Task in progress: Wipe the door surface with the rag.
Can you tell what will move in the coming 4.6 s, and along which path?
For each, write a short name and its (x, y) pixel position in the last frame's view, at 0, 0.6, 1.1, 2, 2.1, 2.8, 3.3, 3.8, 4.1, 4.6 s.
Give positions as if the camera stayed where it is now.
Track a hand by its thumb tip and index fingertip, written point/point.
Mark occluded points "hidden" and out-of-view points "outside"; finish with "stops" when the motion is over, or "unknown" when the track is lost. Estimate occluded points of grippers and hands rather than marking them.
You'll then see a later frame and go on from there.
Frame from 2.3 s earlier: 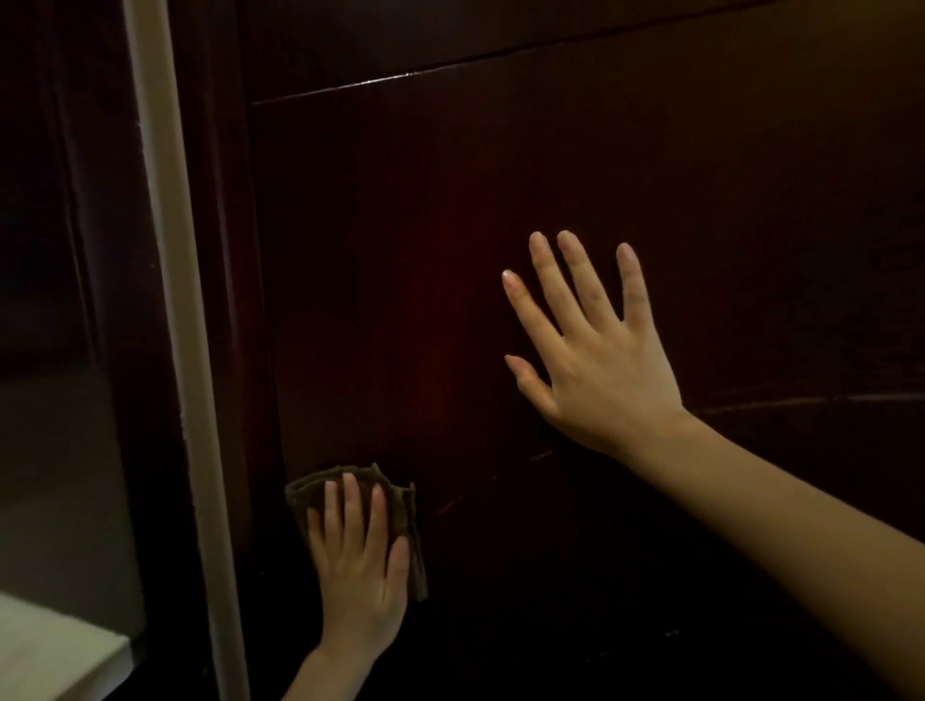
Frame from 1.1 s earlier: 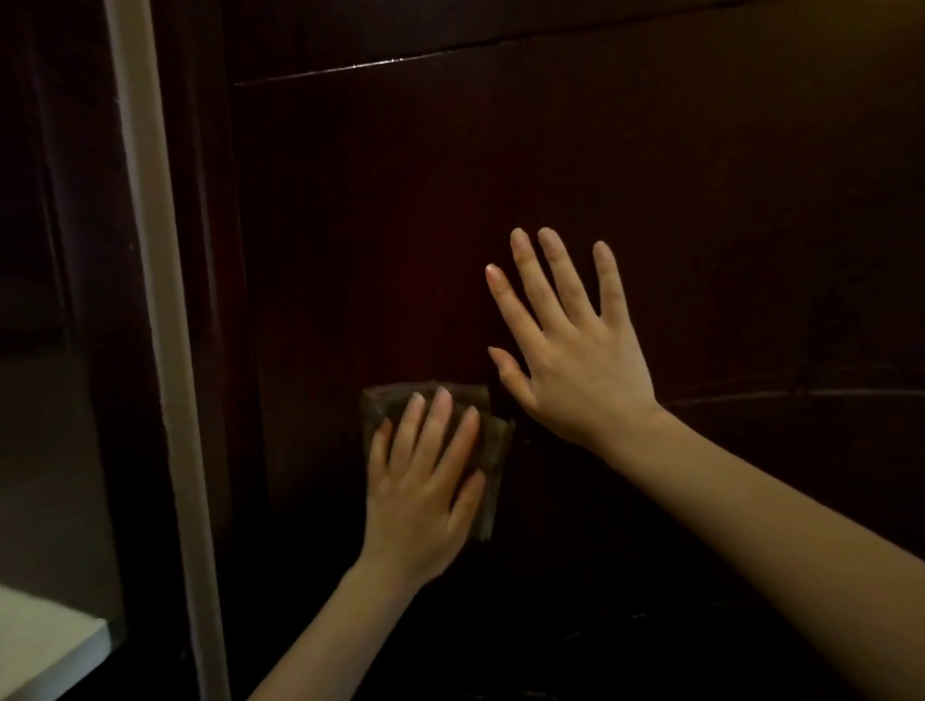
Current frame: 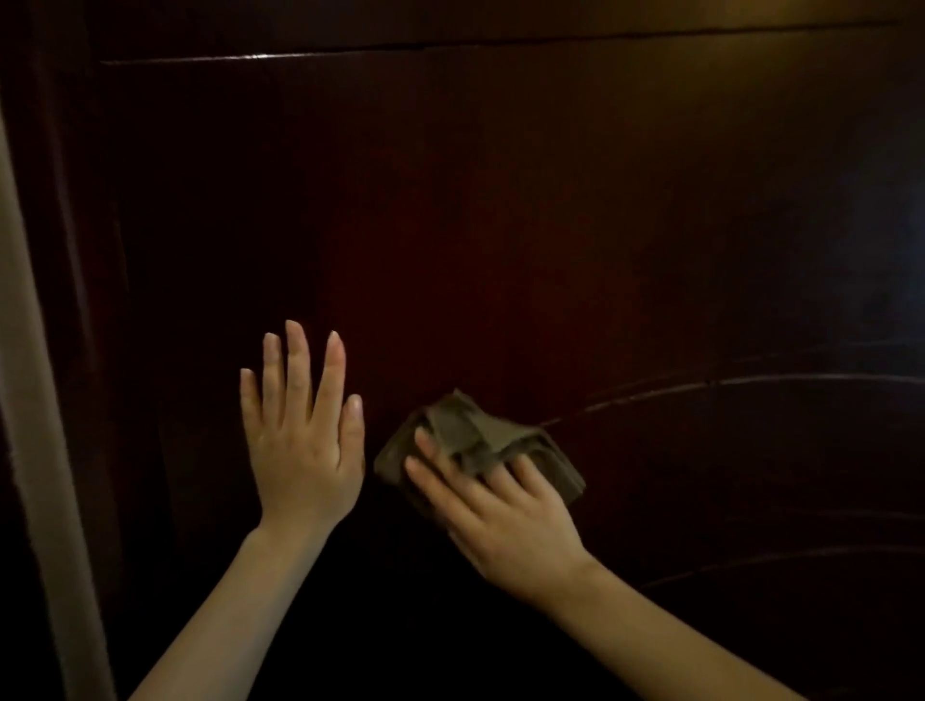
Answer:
dark olive rag: (477, 455) (561, 372) (541, 354) (506, 370) (515, 396) (704, 377) (732, 389) (777, 390) (852, 358) (891, 344)
left hand: (350, 389)/(319, 328) (353, 391)/(323, 329) (353, 391)/(321, 330) (353, 392)/(319, 328) (355, 391)/(321, 328) (578, 303)/(555, 239) (584, 324)/(562, 249) (585, 330)/(566, 254) (714, 294)/(687, 224) (789, 318)/(781, 242)
right hand: (443, 502)/(414, 447) (506, 405)/(499, 337) (486, 378)/(485, 316) (452, 401)/(451, 326) (468, 442)/(452, 371) (639, 409)/(652, 333) (671, 413)/(680, 340) (719, 416)/(726, 343) (774, 368)/(825, 303) (832, 345)/(887, 292)

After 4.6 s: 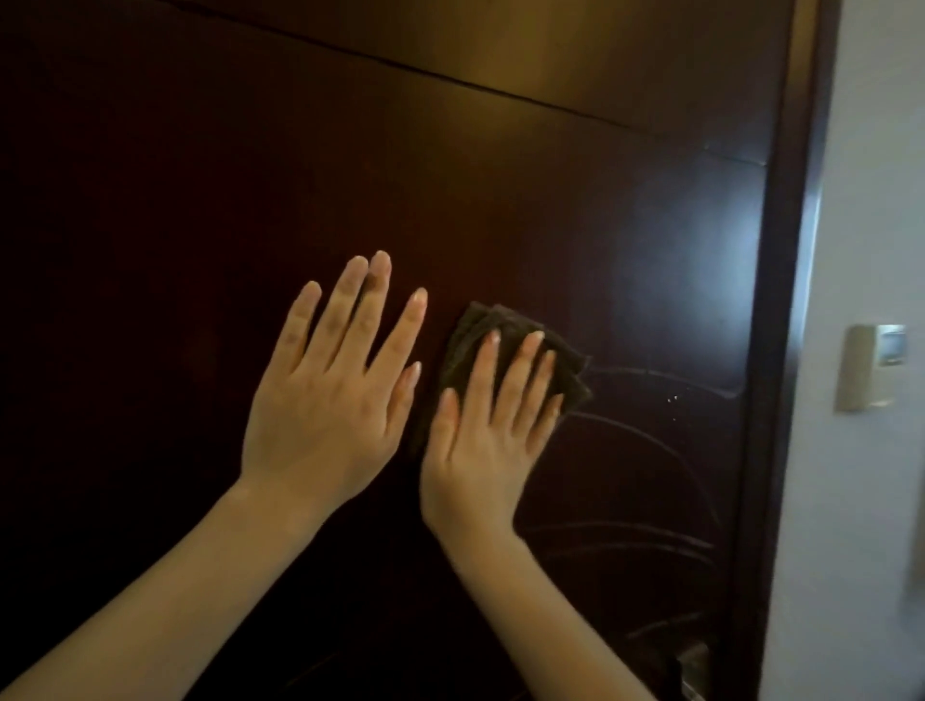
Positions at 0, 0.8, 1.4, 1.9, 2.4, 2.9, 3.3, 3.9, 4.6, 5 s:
dark olive rag: (502, 379) (503, 445) (562, 371) (587, 368) (591, 365) (605, 416) (642, 359) (639, 398) (705, 380) (730, 329)
left hand: (412, 358)/(403, 279) (420, 376)/(414, 296) (436, 361)/(421, 286) (492, 349)/(459, 266) (508, 355)/(482, 282) (544, 343)/(508, 264) (544, 354)/(511, 277) (551, 351)/(522, 272) (558, 349)/(550, 275) (560, 355)/(544, 282)
right hand: (458, 382)/(501, 330) (448, 458)/(478, 390) (514, 366)/(558, 308) (537, 369)/(575, 313) (541, 371)/(578, 309) (562, 420)/(582, 365) (597, 359)/(628, 310) (601, 397)/(649, 353) (681, 367)/(716, 331) (707, 315)/(738, 280)

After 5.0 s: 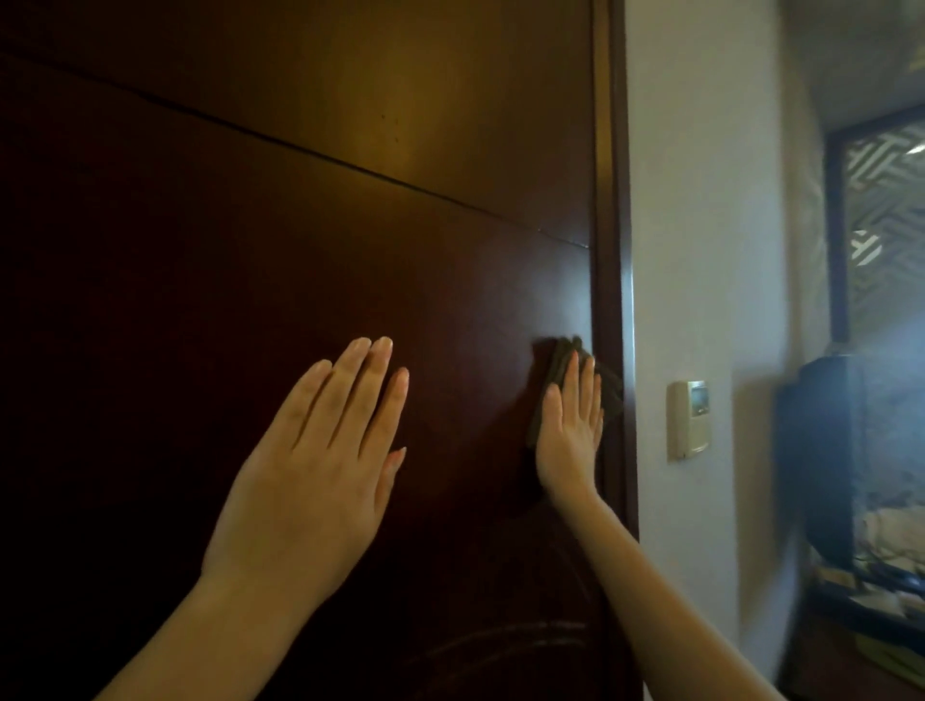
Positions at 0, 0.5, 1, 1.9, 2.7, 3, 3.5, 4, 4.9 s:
dark olive rag: (575, 397) (528, 491) (538, 500) (520, 618) (589, 587) (558, 624) (533, 595) (488, 688) outside
left hand: (401, 448)/(382, 362) (399, 449)/(384, 366) (403, 515)/(396, 423) (410, 536)/(429, 450) (409, 542)/(418, 454) (405, 542)/(414, 455) (404, 536)/(410, 454) (299, 579)/(324, 487) (133, 616)/(152, 502)
right hand: (554, 385)/(577, 350) (503, 497)/(530, 446) (513, 485)/(547, 448) (491, 597)/(536, 553) (576, 562)/(602, 539) (547, 594)/(577, 576) (501, 591)/(537, 537) outside/(463, 627) outside/(300, 678)

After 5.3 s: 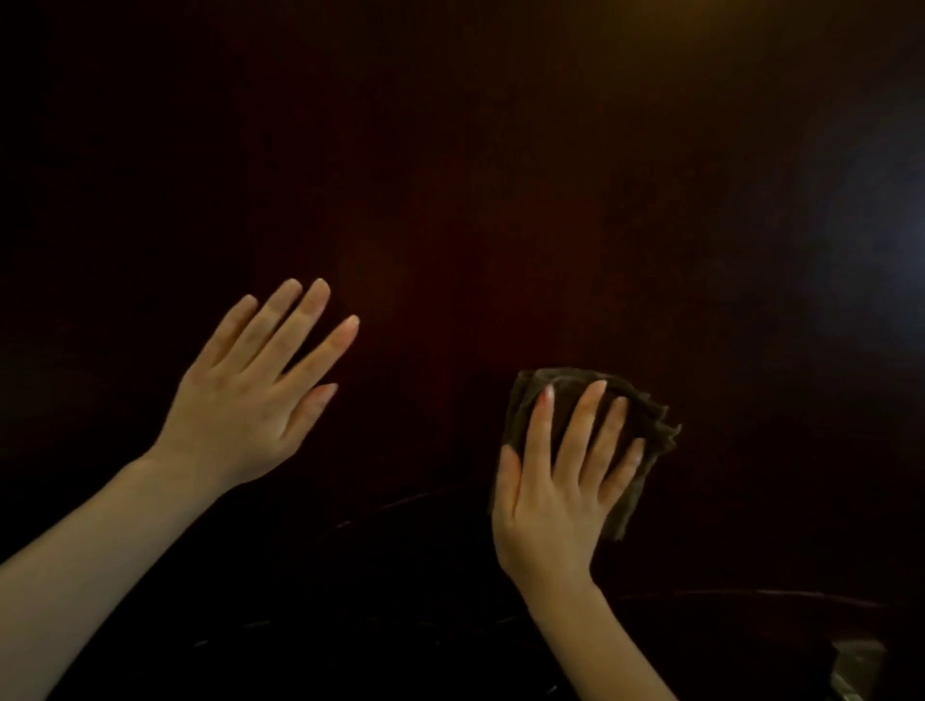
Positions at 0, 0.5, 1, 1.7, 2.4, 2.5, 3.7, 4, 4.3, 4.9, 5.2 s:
dark olive rag: (584, 445) (466, 462) (383, 482) (261, 569) (200, 546) (200, 491) (145, 582) (130, 568) (112, 597) (48, 613) (44, 617)
left hand: (336, 372)/(346, 303) (202, 363)/(208, 287) (163, 388)/(175, 319) (81, 433)/(83, 368) (69, 427)/(77, 366) (58, 430)/(68, 369) (12, 436)/(2, 372) (9, 438)/(10, 369) outside (42, 588)/outside (71, 566)/(11, 543)
right hand: (514, 441)/(554, 383) (400, 461)/(433, 400) (324, 481)/(355, 421) (208, 567)/(244, 509) (149, 563)/(155, 497) (151, 501)/(159, 434) (94, 625)/(57, 563) (77, 606)/(55, 543) (65, 677)/(14, 601) (56, 563)/(37, 499) (82, 546)/(49, 469)

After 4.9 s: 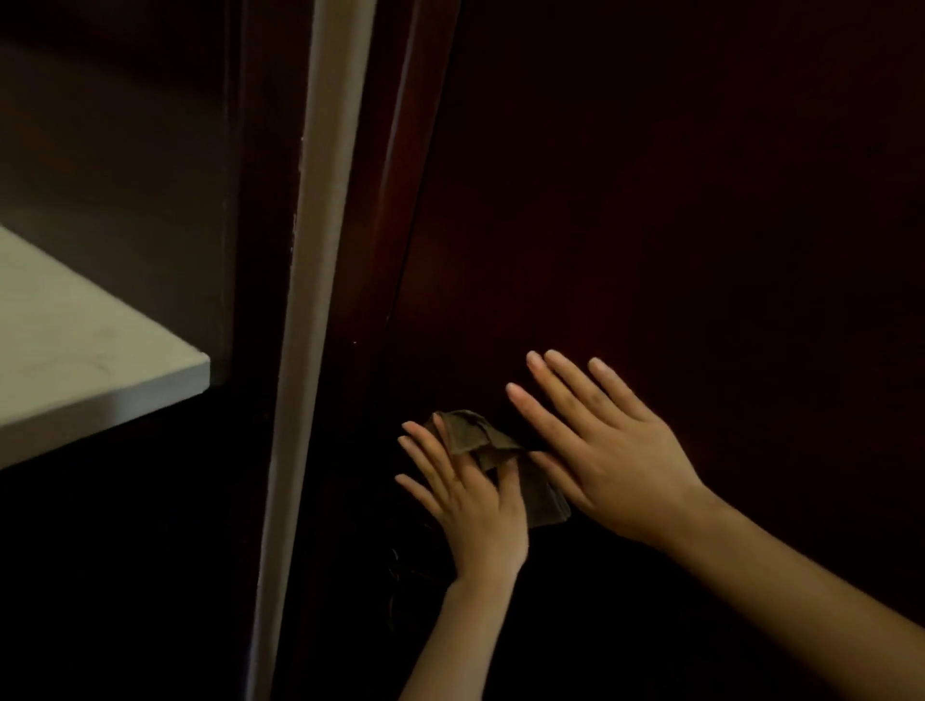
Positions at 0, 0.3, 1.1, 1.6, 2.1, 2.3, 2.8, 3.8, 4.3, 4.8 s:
dark olive rag: (494, 468) (488, 470) (474, 538) (466, 484) (556, 550) (578, 556) (655, 578) (752, 602) (798, 636) (867, 632)
left hand: (511, 450)/(424, 417) (512, 437)/(476, 395) (483, 511)/(444, 479) (463, 449)/(426, 418) (573, 515)/(507, 479) (609, 531)/(533, 476) (690, 552)/(627, 492) (800, 601)/(775, 529) (860, 645)/(820, 559) outside
right hand: (531, 437)/(518, 371) (544, 430)/(533, 349) (543, 457)/(509, 377) (543, 455)/(512, 375) (557, 442)/(525, 373) (661, 448)/(640, 372) (751, 463)/(738, 378) outside outside outside

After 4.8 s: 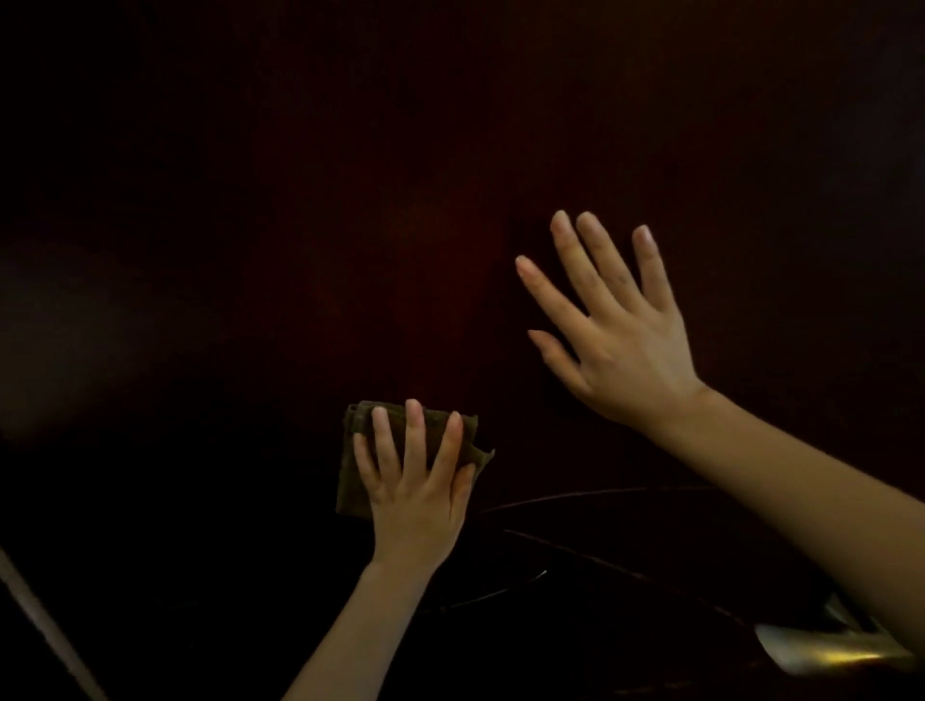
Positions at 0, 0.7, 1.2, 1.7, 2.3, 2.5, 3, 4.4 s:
dark olive rag: (409, 458) (469, 453) (522, 476) (484, 521) (539, 471) (558, 496) (589, 510) (735, 493)
left hand: (464, 451)/(448, 397) (442, 436)/(512, 385) (450, 400)/(489, 348) (458, 393)/(493, 337) (455, 390)/(491, 335) (525, 384)/(565, 322) (559, 419)/(607, 367) (643, 404)/(686, 338)
right hand: (533, 314)/(529, 239) (481, 509)/(549, 462) (505, 457)/(581, 464) (468, 502)/(532, 518) (524, 439)/(600, 470) (537, 463)/(610, 490) (569, 490)/(638, 497) (731, 466)/(809, 485)

